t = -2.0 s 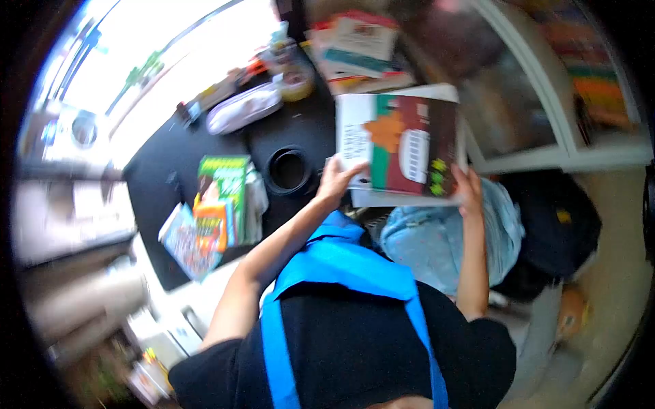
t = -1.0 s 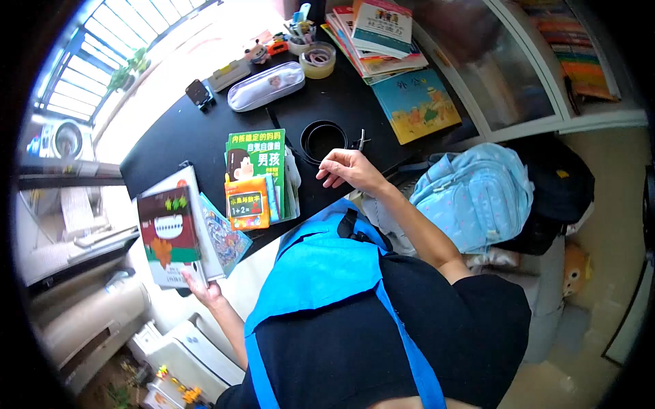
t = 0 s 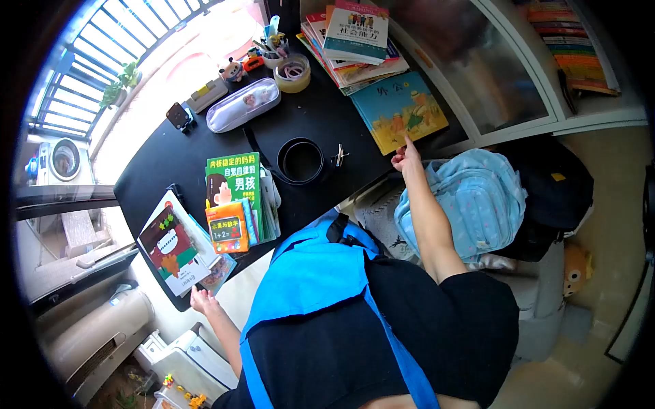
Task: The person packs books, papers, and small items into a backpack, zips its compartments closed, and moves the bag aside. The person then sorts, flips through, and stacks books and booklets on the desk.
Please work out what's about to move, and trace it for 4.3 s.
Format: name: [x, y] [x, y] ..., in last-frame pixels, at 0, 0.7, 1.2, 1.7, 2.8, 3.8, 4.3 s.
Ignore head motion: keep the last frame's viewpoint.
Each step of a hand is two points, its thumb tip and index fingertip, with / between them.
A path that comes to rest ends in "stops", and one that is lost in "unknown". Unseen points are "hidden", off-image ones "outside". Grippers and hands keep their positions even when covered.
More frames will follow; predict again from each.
blue and yellow picture book: [400, 112] [397, 111] [401, 111] [407, 124] [243, 194] [181, 240] [179, 244]
left hand: [192, 285]/[194, 286] [166, 252]/[163, 251] [183, 252]/[180, 249] [196, 226]/[193, 223] [200, 239]/[208, 226] [170, 281]/[179, 292] [171, 207]/[180, 219]
right hand: [405, 133]/[402, 147] [406, 142]/[405, 144] [398, 138]/[400, 144] [418, 154]/[421, 160] [316, 144]/[305, 138] [289, 181]/[286, 186] [367, 111]/[367, 109]

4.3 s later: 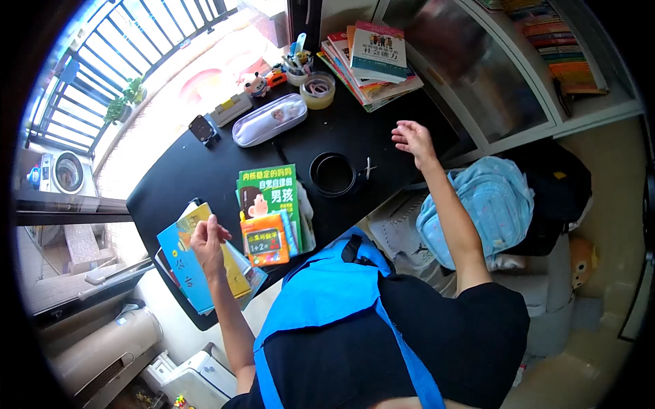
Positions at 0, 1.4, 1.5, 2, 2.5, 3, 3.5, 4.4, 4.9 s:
white book with pink and teal bands: [379, 52] [405, 115] [397, 117] [325, 146] [327, 154] [197, 231] hidden hidden hidden
stack of orange and cream books: hidden [370, 108] [362, 109] [273, 165] [214, 237] [181, 273] [194, 267] stops
left hand: [211, 216]/[220, 229] [404, 119]/[381, 102] [399, 125]/[370, 104] [279, 198]/[266, 180] [190, 294]/[193, 274] [168, 327]/[168, 307] [191, 297]/[189, 288] [202, 252]/[193, 254] [219, 235]/[210, 236]
right hand: [399, 126]/[397, 124] [429, 141]/[411, 137] [416, 142]/[399, 140] [350, 180]/[336, 175] [331, 192]/[324, 183] [201, 260]/[198, 258] [231, 274]/[225, 266] [405, 82]/[405, 83] [399, 82]/[404, 86]

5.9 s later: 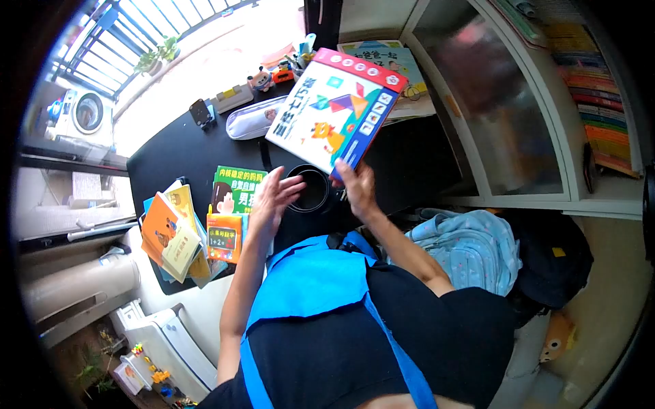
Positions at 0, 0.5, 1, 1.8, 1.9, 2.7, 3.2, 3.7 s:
magnetic tangram book: [336, 111] [245, 181] [224, 218] [223, 219] [221, 219] [190, 240] [196, 241] [194, 262]
left hand: [272, 174]/[285, 169] [189, 195]/[203, 188] [182, 211]/[190, 212] [271, 252]/[271, 232] [268, 252]/[265, 235] [131, 277]/[124, 261] [179, 265]/[160, 251] [233, 284]/[224, 276]
right hand: [340, 161]/[335, 162] [329, 179]/[325, 181] [262, 228]/[264, 188] [280, 216]/[274, 205] [280, 218]/[274, 205] [258, 220]/[259, 188] [245, 230]/[254, 195] [214, 194]/[211, 182]

